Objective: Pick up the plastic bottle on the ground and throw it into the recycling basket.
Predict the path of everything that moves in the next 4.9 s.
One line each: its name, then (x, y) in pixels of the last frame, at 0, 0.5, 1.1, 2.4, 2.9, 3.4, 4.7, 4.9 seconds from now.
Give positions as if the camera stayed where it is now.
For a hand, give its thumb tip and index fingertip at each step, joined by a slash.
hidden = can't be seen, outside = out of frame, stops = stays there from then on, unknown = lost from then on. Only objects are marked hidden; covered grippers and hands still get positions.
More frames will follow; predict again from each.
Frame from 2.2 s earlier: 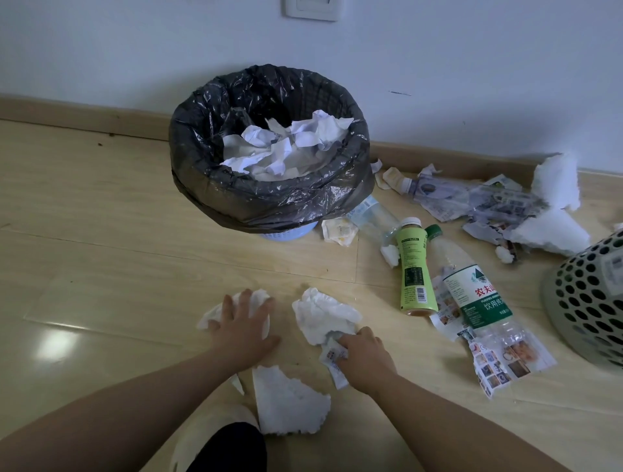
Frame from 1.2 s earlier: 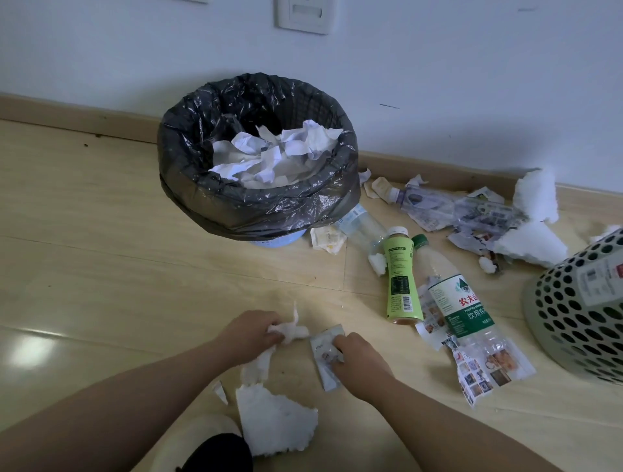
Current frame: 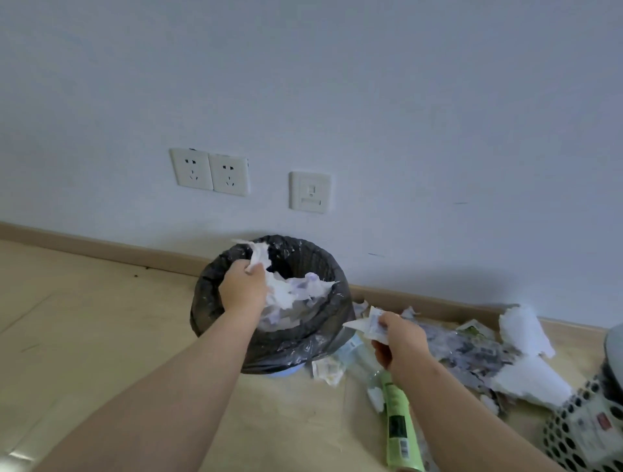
crumpled white tissue: (273, 287) (296, 300) (268, 293) stops
crumpled white tissue: (259, 256) (310, 298) hidden (290, 296) stops
small white printed packet: (370, 325) (350, 320) (348, 284) (271, 266) stops
green-label juice bottle: (400, 428) (400, 428) (400, 428) (400, 428) (403, 407) (391, 405) (384, 460) (382, 462)
clear water bottle with green cap: (451, 448) (451, 448) (451, 448) (451, 448) (439, 453) (425, 470) outside outside
left hand: (252, 268)/(257, 272) (292, 308)/(288, 307) (347, 287)/(341, 271) (358, 395)/(360, 386) (396, 459)/(404, 425) (387, 446)/(399, 424) (379, 449)/(384, 451) (384, 452)/(385, 453)
right hand: (377, 323)/(376, 326) (356, 314)/(358, 315) (356, 276)/(348, 282) (435, 413)/(441, 406) (429, 469)/(452, 449) (407, 466)/(430, 432) (401, 458)/(417, 448) outside/(419, 458)

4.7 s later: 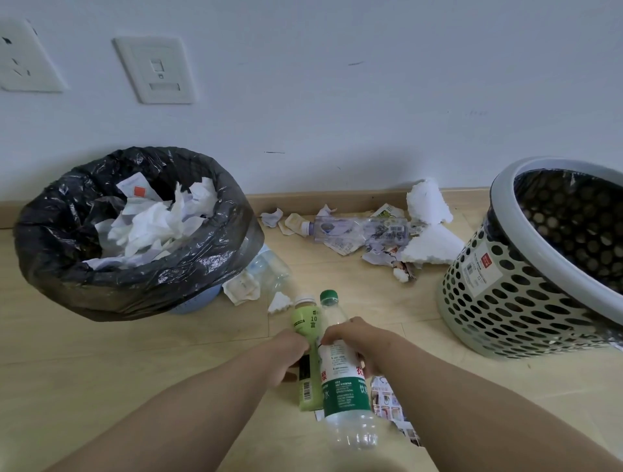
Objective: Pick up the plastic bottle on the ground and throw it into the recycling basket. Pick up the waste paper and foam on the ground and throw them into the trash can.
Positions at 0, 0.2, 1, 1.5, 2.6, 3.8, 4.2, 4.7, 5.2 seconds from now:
green-label juice bottle: (309, 352) (307, 354) (340, 209) (609, 17) outside hidden hidden hidden hidden
clear water bottle with green cap: (343, 370) (350, 387) (389, 230) outside outside outside outside hidden hidden
small torn flyer piece: (338, 366) (338, 366) (338, 366) (338, 366) (338, 366) (338, 366) (338, 366) (338, 366) (315, 390)
large torn colorful flyer: (391, 407) (391, 407) (391, 407) (391, 407) (391, 407) (391, 407) (391, 407) (389, 446) (288, 389)
left hand: (304, 344)/(310, 343) (308, 345)/(310, 345) (357, 194)/(344, 187) (596, 39)/(561, 16) outside/(614, 211) (466, 153)/(471, 154) (327, 293)/(327, 289) (255, 410)/(266, 387) (296, 365)/(294, 362)
right hand: (322, 346)/(339, 332) (325, 365)/(342, 339) (376, 187)/(388, 184) outside outside (511, 131)/(496, 132) (359, 330)/(350, 318) (385, 419)/(353, 393) (299, 345)/(292, 341)

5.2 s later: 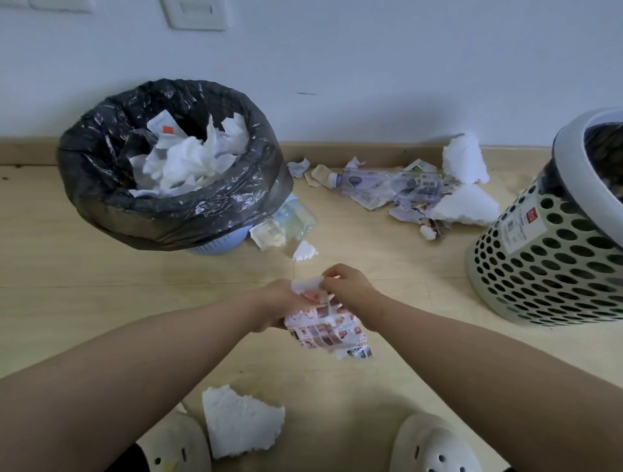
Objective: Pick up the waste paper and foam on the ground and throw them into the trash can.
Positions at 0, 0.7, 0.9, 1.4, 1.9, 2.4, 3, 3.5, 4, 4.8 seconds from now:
large flat white foam piece: (240, 421) (240, 421) (240, 421) (240, 421) (240, 426) (315, 231) (246, 61) (216, 153) (218, 134) (217, 141)
small torn flyer piece: (341, 326) (311, 304) (296, 302) (248, 294) (245, 299) (276, 239) (232, 138) (173, 138) hidden hidden
large torn colorful flyer: (316, 321) (269, 321) (283, 299) (233, 319) (226, 328) (287, 269) (258, 133) (167, 159) (144, 155) (171, 168)
left hand: (320, 306)/(319, 302) (260, 300)/(273, 300) (289, 283)/(296, 289) (243, 282)/(242, 277) (240, 294)/(238, 278) (274, 251)/(279, 236) (230, 63)/(198, 58) (178, 173)/(206, 154) (202, 124)/(210, 105) (276, 246)/(286, 241)
right hand: (324, 288)/(317, 284) (315, 302)/(310, 288) (294, 297)/(289, 283) (275, 350)/(281, 325) (251, 423)/(255, 408) (324, 243)/(325, 241) (289, 119)/(297, 108) (310, 173)/(309, 165) (308, 187)/(304, 185) (349, 251)/(346, 250)

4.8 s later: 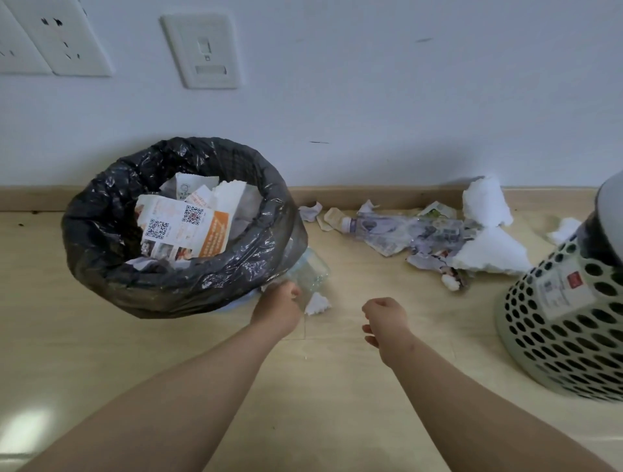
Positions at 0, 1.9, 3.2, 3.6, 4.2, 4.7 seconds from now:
small white foam scrap: (316, 305) hidden (333, 280) (352, 180) hidden hidden
yellowish stained wrapper: hidden (308, 331) (335, 295) (338, 198) (316, 364) (337, 341)
square yellow-stained sachet: hidden hidden (328, 342) (328, 342) (364, 364) (358, 396)
left hand: (288, 301)/(298, 293) (306, 341)/(303, 316) (329, 287)/(327, 288) (319, 191)/(327, 196) (322, 351)/(317, 330) (329, 351)/(324, 338)
right hand: (366, 307)/(363, 306) (245, 207)/(257, 192) (341, 288)/(334, 287) (355, 194)/(347, 190) (364, 347)/(368, 347) (363, 343)/(362, 344)

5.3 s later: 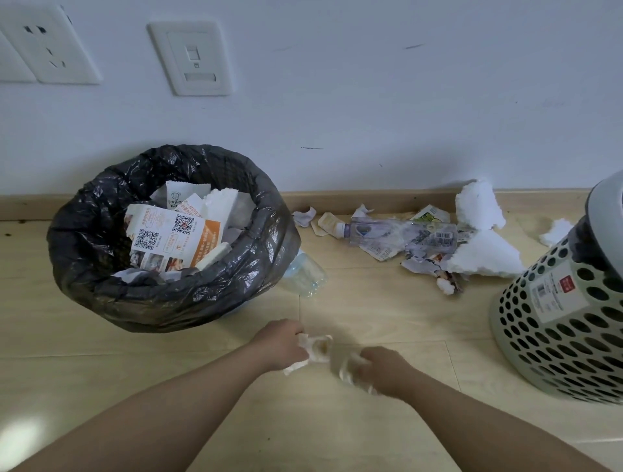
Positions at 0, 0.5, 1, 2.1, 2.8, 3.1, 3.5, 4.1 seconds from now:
yellowish stained wrapper: (311, 350) (321, 266) (264, 178) hidden (219, 228) stops
square yellow-stained sachet: (356, 372) (336, 259) (279, 164) hidden (199, 233) stops
clear bottle with light blue label: (303, 273) (303, 273) (303, 273) (303, 273) (308, 270) (325, 262) (325, 259) (328, 254)
purple-tinted bottle with white cap: (401, 235) (401, 235) (401, 235) (401, 235) (403, 229) (397, 231) (383, 255) (398, 236)
left hand: (306, 349)/(304, 338) (323, 269)/(317, 264) (259, 163)/(244, 148) (243, 177)/(241, 168) (322, 285)/(312, 251) (343, 297)/(337, 290) (330, 293)/(333, 250) (341, 264)/(311, 229)
right hand: (350, 369)/(355, 376) (334, 268)/(334, 268) (294, 189)/(293, 192) (324, 236)/(321, 237) (398, 248)/(398, 231) (393, 244)/(406, 216) (378, 265)/(404, 246) (383, 252)/(408, 244)

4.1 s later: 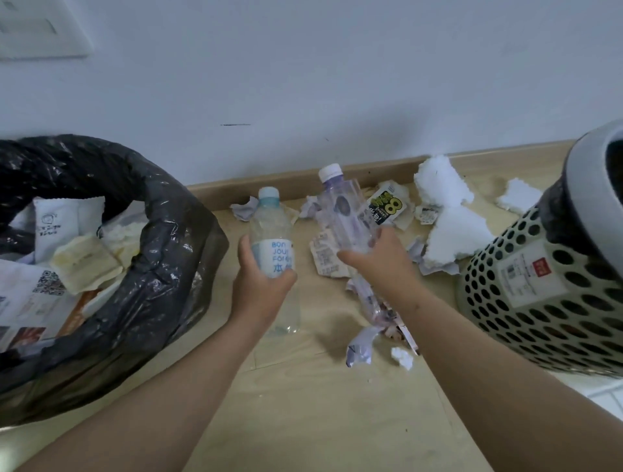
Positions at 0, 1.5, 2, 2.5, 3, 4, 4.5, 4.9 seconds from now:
clear bottle with light blue label: (274, 259) outside outside outside outside (610, 212) stops
purple-tinted bottle with white cap: (352, 229) outside outside outside outside outside stops
crumpled colorful printed scrap: (399, 329) (399, 329) (399, 329) (399, 329) (399, 329) (386, 314) (344, 317) (304, 313)
small crumpled white paper scrap: hidden hidden hidden hidden hidden (360, 284) (360, 284) (333, 284)
left hand: (290, 268)/(249, 230) outside outside outside outside (305, 314)/(302, 302) (324, 308)/(309, 294) (301, 299)/(305, 295)
right hand: (338, 248)/(365, 233) outside outside outside outside (394, 330)/(390, 296) (353, 320)/(344, 305) (345, 304)/(334, 293)

